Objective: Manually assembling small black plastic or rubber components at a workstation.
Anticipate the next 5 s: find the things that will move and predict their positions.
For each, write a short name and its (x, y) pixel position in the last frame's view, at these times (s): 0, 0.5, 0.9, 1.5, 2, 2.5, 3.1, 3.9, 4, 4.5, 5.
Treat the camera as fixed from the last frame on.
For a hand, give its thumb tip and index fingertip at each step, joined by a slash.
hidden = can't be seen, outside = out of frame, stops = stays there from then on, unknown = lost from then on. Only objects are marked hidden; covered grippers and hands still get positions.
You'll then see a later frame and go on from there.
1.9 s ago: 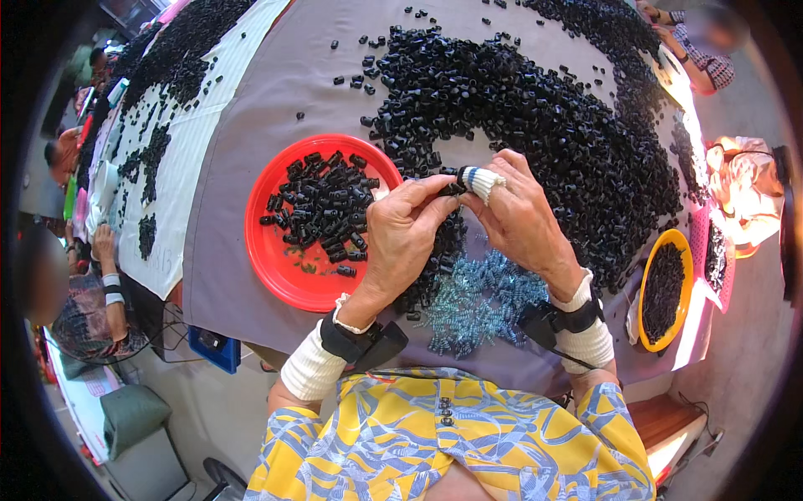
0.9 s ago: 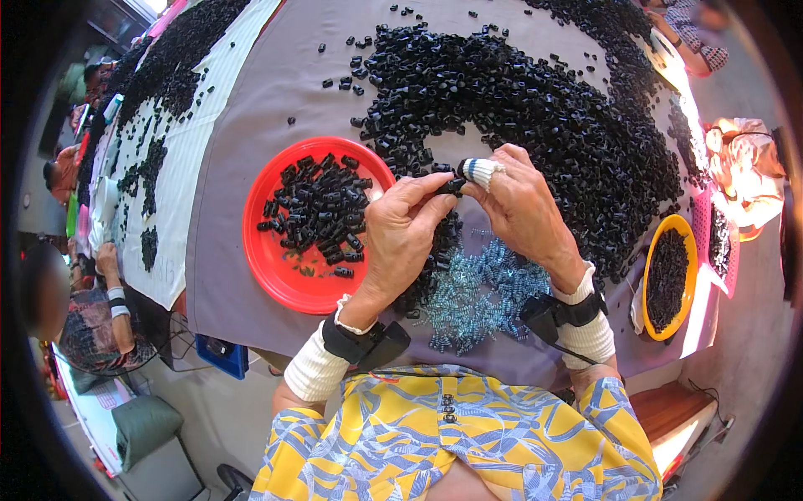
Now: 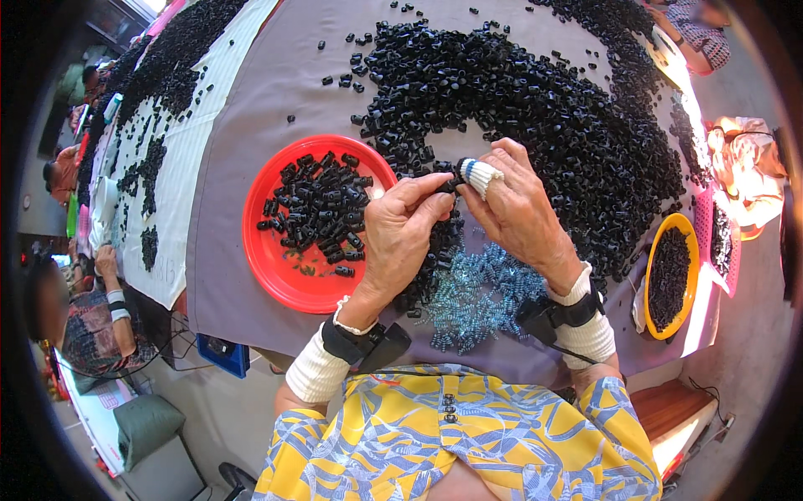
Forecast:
left hand: (446, 198)/(446, 175) (448, 194)/(448, 175) (446, 196)/(448, 176) (450, 204)/(452, 182) (448, 206)/(450, 186) (444, 205)/(447, 184) (452, 191)/(455, 178) (449, 196)/(461, 195) (450, 200)/(461, 198) (354, 176)/(368, 171) (371, 182)/(384, 177)
right hand: (463, 190)/(468, 177) (465, 189)/(475, 175) (458, 195)/(469, 185) (473, 201)/(474, 190) (479, 209)/(476, 197) (477, 201)/(474, 195) (470, 191)/(484, 180) (459, 205)/(479, 198) (461, 207)/(479, 200) (420, 166)/(426, 158) (399, 171)/(404, 157)

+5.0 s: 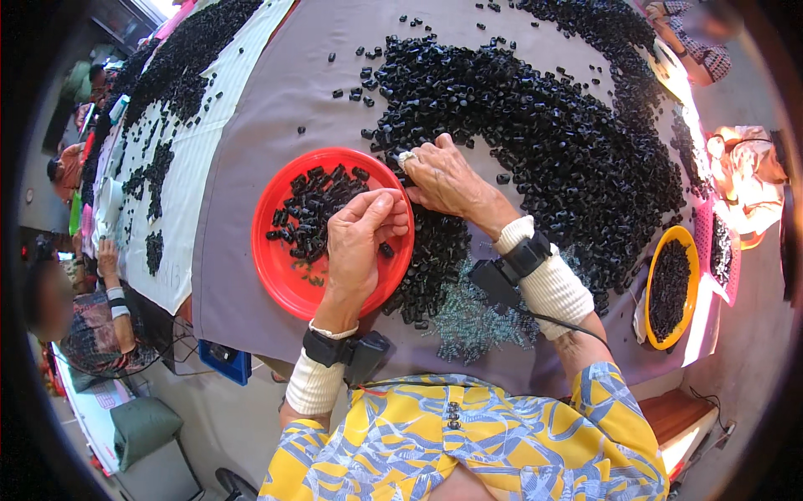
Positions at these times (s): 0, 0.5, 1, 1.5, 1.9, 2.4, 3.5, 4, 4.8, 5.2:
small black plastic housing: hidden hidden hidden hidden hidden hidden (462, 206) (450, 208) (471, 221) (479, 235)
left hand: (382, 196)/(394, 192) (426, 193)/(438, 193) (446, 199)/(460, 204) (443, 198)/(462, 212) (440, 209)/(457, 215) (299, 220)/(330, 223) (452, 206)/(458, 194) (436, 207)/(443, 198) (471, 228)/(471, 210) (480, 247)/(480, 230)
right hand: (408, 185)/(413, 172) (436, 213)/(455, 192) (455, 224)/(476, 202) (465, 217)/(493, 210) (470, 218)/(488, 195) (513, 178)/(514, 176) (476, 212)/(484, 204) (488, 234)/(490, 230) (486, 219)/(486, 204) (490, 234)/(492, 222)

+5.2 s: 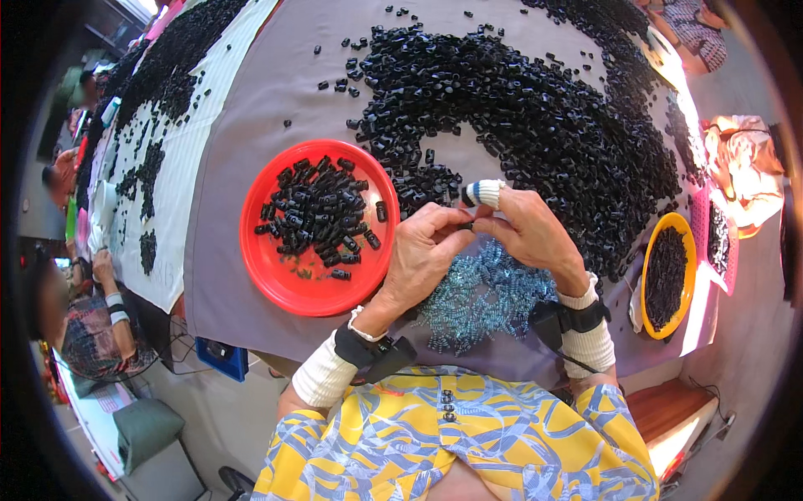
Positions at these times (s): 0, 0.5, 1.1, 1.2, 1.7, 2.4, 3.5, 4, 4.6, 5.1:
small black plastic housing: (467, 223) (460, 222) (433, 200) (435, 196) (451, 191) (460, 192) (458, 190) (459, 191) (459, 197) (458, 199)
left hand: (468, 235)/(468, 217) (460, 232)/(462, 217) (434, 204)/(437, 193) (435, 201)/(438, 190) (447, 195)/(453, 183) (457, 198)/(460, 183) (462, 198)/(462, 180) (461, 202)/(462, 182) (459, 207)/(463, 187) (456, 211)/(458, 191)
right hand: (477, 222)/(480, 209) (475, 198)/(482, 189) (468, 179)/(470, 176) (470, 185)/(472, 179) (467, 196)/(469, 180) (478, 196)/(487, 193) (473, 194)/(483, 184) (480, 194)/(486, 182) (485, 207)/(490, 203) (481, 211)/(486, 207)

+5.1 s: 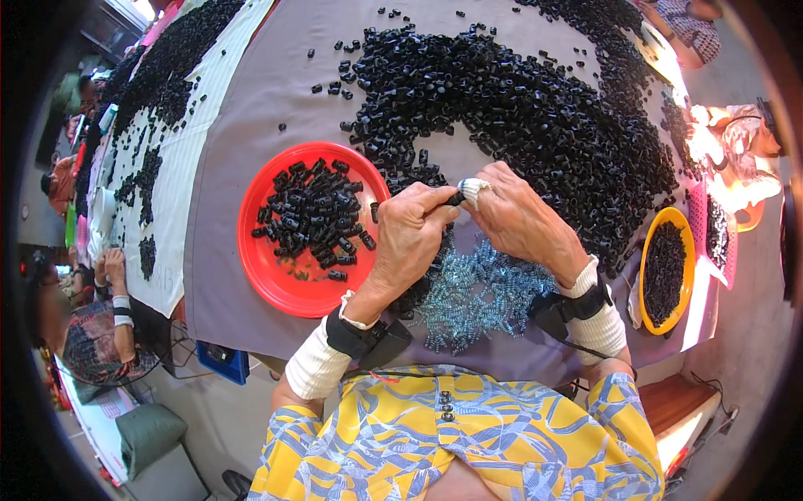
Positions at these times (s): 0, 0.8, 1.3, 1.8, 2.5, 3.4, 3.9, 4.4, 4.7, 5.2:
small black plastic housing: (452, 199) (456, 197) (463, 199) (466, 202) (462, 209) (348, 205) hidden hidden hidden hidden
small black plastic housing: hidden hidden hidden hidden hidden hidden hidden hidden (449, 203) (414, 198)
left hand: (450, 211)/(452, 191) (447, 198)/(457, 191) (447, 193)/(465, 200) (450, 196)/(474, 204) (450, 196)/(470, 208) (317, 209)/(348, 209) (344, 204)/(364, 210) (408, 197)/(416, 190) (446, 211)/(447, 191) (406, 199)/(409, 193)
right hand: (475, 210)/(479, 206) (455, 213)/(471, 198) (460, 212)/(482, 199) (459, 216)/(481, 202) (459, 220)/(481, 210) (475, 200)/(495, 193) (433, 171)/(440, 165) (466, 182)/(483, 179) (457, 204)/(474, 200) (466, 199)/(460, 193)

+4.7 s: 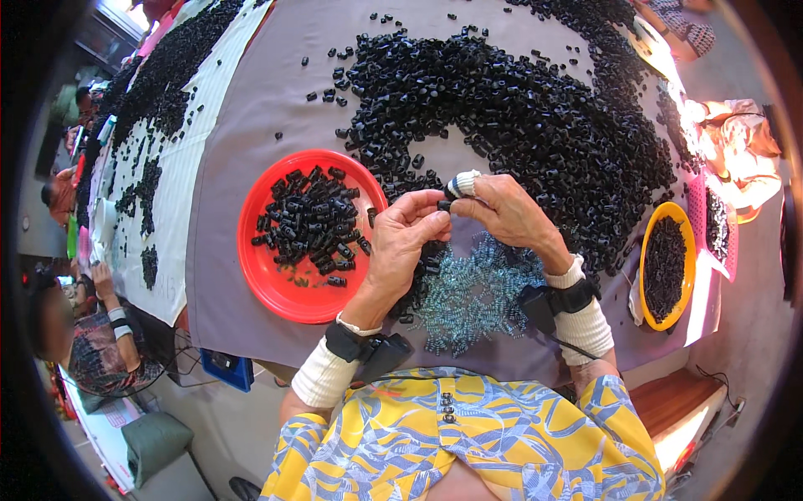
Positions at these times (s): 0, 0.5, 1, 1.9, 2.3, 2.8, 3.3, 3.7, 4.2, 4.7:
small black plastic housing: (444, 205) (410, 202) (412, 201) (416, 202) (431, 202) (439, 205) (440, 208) (430, 195) (419, 187) (443, 187)
left hand: (441, 214)/(442, 194) (402, 203)/(404, 197) (404, 205)/(409, 195) (405, 202)/(411, 191) (419, 203)/(426, 190) (441, 210)/(442, 195) (439, 216)/(438, 201) (433, 202)/(432, 185) (419, 193)/(419, 179) (440, 193)/(442, 183)
right hand: (452, 207)/(469, 202) (462, 201)/(455, 195) (496, 178)/(500, 176) (476, 225)/(479, 222) (462, 204)/(463, 192) (455, 196)/(450, 188) (450, 200)/(454, 188) (444, 186)/(445, 168) (487, 195)/(490, 192) (463, 206)/(477, 196)

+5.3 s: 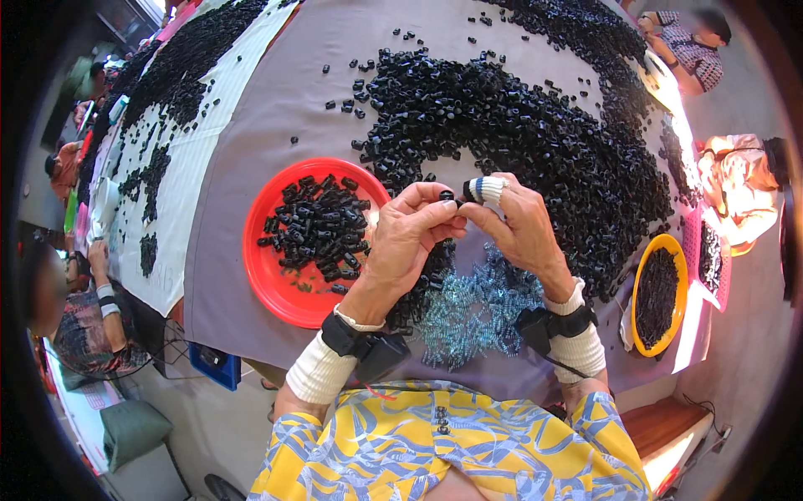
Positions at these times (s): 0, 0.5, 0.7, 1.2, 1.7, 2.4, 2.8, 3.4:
small black plastic housing: (447, 197) (442, 196) (447, 198) (453, 200) (460, 205) (460, 208) stops
left hand: (443, 204)/(448, 192) (442, 200)/(443, 192) (447, 203)/(449, 194) (451, 207)/(453, 192) (458, 215)/(461, 196) (454, 219)/(460, 198) (453, 221)/(460, 201) (451, 223)/(457, 207)
right hand: (466, 211)/(472, 203) (465, 213)/(474, 207) (467, 216)/(476, 211) (472, 218)/(485, 214) (474, 213)/(486, 208) (476, 216)/(483, 209) (480, 222)/(481, 216) (475, 226)/(479, 219)

